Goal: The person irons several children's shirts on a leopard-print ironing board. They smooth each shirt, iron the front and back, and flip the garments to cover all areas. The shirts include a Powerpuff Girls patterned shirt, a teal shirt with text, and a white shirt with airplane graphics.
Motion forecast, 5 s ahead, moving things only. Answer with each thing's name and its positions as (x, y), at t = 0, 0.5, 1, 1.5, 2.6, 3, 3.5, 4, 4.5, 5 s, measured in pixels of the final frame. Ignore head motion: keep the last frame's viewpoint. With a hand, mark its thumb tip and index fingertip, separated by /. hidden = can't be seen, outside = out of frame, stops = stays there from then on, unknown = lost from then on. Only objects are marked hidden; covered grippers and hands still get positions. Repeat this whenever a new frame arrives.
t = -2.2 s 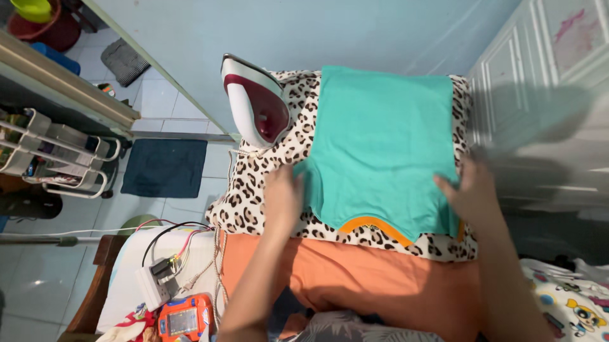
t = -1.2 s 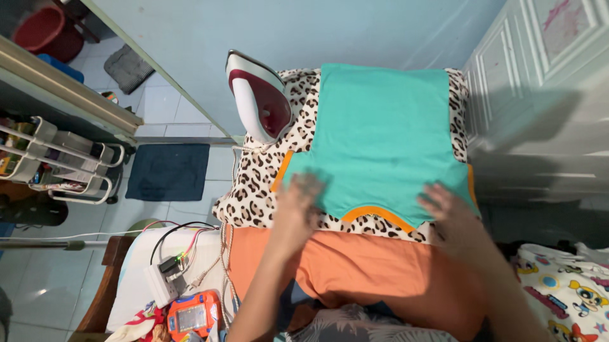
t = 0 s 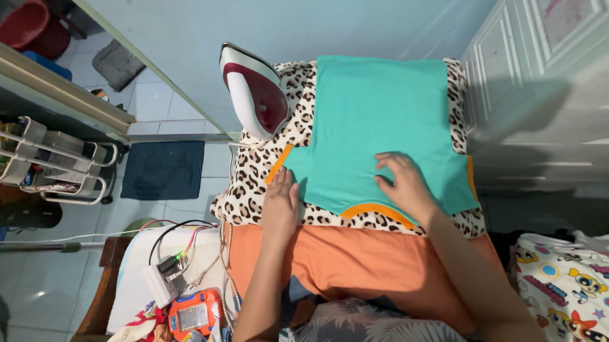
maroon and white clothes iron: (254, 92) (254, 92) (254, 92) (265, 146) (291, 175) (329, 203) (335, 204) (391, 184) (418, 180) (436, 189)
teal shirt with orange trim: (381, 138) (381, 138) (381, 138) (381, 138) (381, 138) (381, 138) (381, 138) (371, 130) (382, 126) (379, 127)
left hand: (296, 183)/(287, 172) (317, 188)/(302, 165) (272, 144)/(225, 135) (257, 140)/(232, 115) (289, 144)/(275, 127) (332, 180)/(329, 157) (342, 186)/(342, 162) (408, 173)/(416, 151) (435, 170)/(447, 149) (450, 189)/(469, 167)
right hand: (377, 176)/(380, 169) (377, 172)/(379, 171) (451, 188)/(453, 188) (332, 232)/(326, 198) (332, 238)/(328, 200) (364, 238)/(378, 197) (374, 234)/(388, 198) (468, 186)/(463, 184) (495, 190)/(488, 204) (503, 193)/(491, 208)

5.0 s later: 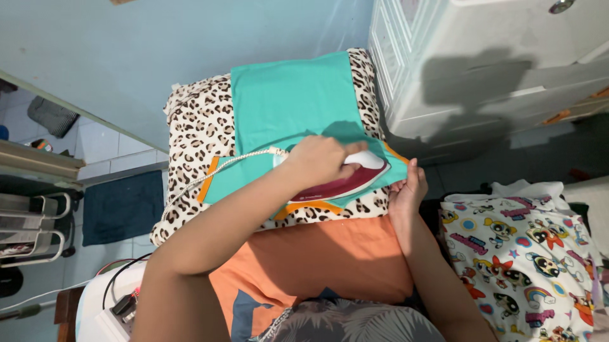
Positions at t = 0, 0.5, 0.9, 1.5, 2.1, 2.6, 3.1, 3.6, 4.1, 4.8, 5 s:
maroon and white clothes iron: (341, 174) (340, 182) (338, 179) (325, 167) (331, 177) (302, 168) (230, 154) (154, 102) (156, 109) (152, 117) (152, 117)
teal shirt with orange trim: (297, 125) (295, 125) (295, 123) (296, 120) (299, 127) (297, 121) (306, 140) (305, 138) (299, 140) (302, 134) (304, 135)
left hand: (352, 170)/(366, 146) (354, 184)/(372, 161) (357, 178)/(372, 154) (342, 153)/(348, 129) (344, 173)/(358, 148) (317, 162)/(326, 133) (224, 151)/(210, 137) (172, 125)/(155, 121) (185, 134)/(166, 131) (242, 129)/(214, 120) (243, 119)/(234, 124)
right hand: (416, 161)/(411, 177) (416, 161)/(410, 176) (417, 161)/(410, 175) (416, 161)/(409, 172) (418, 164)/(407, 175) (416, 164)/(406, 172) (418, 161)/(409, 175) (421, 160)/(412, 170) (382, 149)/(401, 140) (350, 106)/(360, 105) (343, 97)/(347, 98)

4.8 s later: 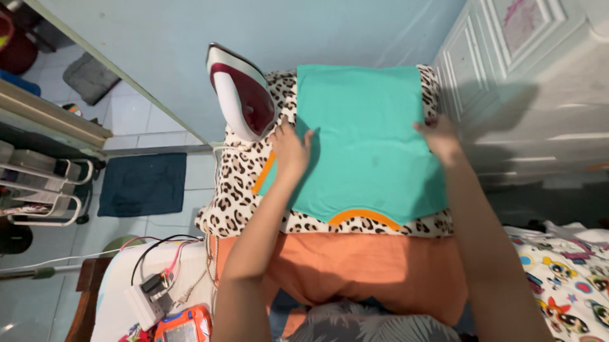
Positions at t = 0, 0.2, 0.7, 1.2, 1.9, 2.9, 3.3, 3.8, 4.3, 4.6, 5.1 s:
teal shirt with orange trim: (362, 145) (362, 146) (505, 217) outside (550, 291) stops
white airplane-print shirt: hidden hidden hidden hidden hidden outside outside outside outside outside (289, 341)
left hand: (309, 131)/(284, 118) (308, 121)/(296, 125) (399, 145)/(384, 163) outside (489, 280)/(494, 261) outside outside outside outside outside outside
right hand: (414, 126)/(423, 126) (411, 115)/(413, 118) outside outside (583, 285)/(565, 292) (345, 194)/(338, 199) (305, 243)/(302, 254) (309, 245)/(308, 252) (293, 294)/(292, 297) outside (306, 295)/(297, 293)

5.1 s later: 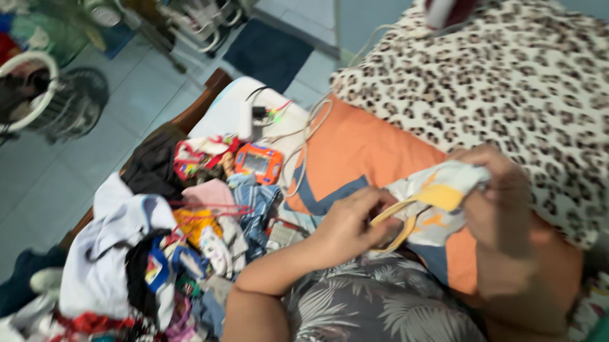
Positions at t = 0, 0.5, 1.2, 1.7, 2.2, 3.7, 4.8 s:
white airplane-print shirt: (430, 201) (486, 247) (585, 135) (577, 133) (524, 167) (520, 145) (535, 126)
left hand: (392, 222)/(388, 203) (344, 179)/(339, 164) (580, 28)/outside (447, 114)/(439, 114) (397, 153)/(388, 148) (487, 40)/(460, 42) (470, 54)/(461, 36)
right hand: (458, 183)/(458, 173) outside outside (598, 245)/(595, 253) (587, 236)/(596, 241) (526, 27)/(535, 29) (518, 7)/(519, 7)

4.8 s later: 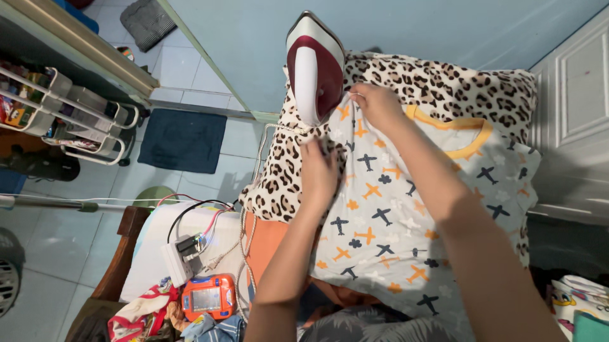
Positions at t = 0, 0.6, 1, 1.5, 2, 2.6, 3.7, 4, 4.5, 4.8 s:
maroon and white clothes iron: (315, 69) (315, 69) (319, 67) (235, 98) (310, 157) (349, 150) (392, 141) (375, 187) (380, 174) (397, 212)
white airplane-print shirt: (409, 209) (414, 222) (423, 212) (421, 197) (423, 218) (441, 222) (444, 212) stops
left hand: (334, 150)/(319, 138) (317, 226)/(307, 214) (327, 106)/(309, 101) (242, 132)/(229, 131) (304, 158)/(281, 137) (355, 127)/(345, 101) (399, 117)/(391, 94) (375, 174)/(362, 144) (380, 153)/(368, 131) (393, 202)/(382, 176)
right hand: (352, 95)/(353, 93) (352, 100)/(355, 98) (343, 116)/(352, 102) (337, 106)/(336, 94) (365, 100)/(381, 82) (406, 112)/(417, 110) (419, 103)/(423, 107) stops

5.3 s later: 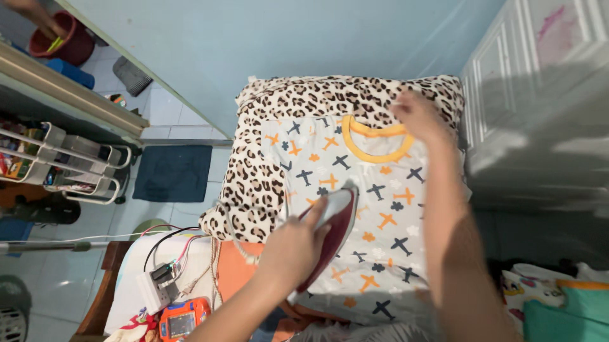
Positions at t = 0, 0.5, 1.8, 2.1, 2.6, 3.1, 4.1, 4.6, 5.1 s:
maroon and white clothes iron: (327, 236) (415, 167) (304, 192) (240, 111) (227, 103) (210, 128) (384, 147) (390, 152) (242, 148)
white airplane-print shirt: (371, 214) (389, 227) (366, 233) (357, 237) (348, 225) (323, 204) (344, 206) (341, 205) (333, 206)
left hand: (327, 227)/(323, 197) (422, 152)/(417, 125) (296, 183)/(294, 143) (271, 128)/(270, 121) (247, 123)/(247, 120) (207, 129)/(216, 119) (392, 142)/(400, 109) (400, 146)/(406, 118) (238, 136)/(237, 103)
right hand: (391, 106)/(397, 100) (453, 154)/(453, 152) (455, 145)/(462, 139) (441, 151)/(448, 143) (414, 130)/(416, 129) (408, 128)/(426, 135) (448, 129)/(447, 135) (453, 131)/(447, 134) (443, 123)/(456, 121)

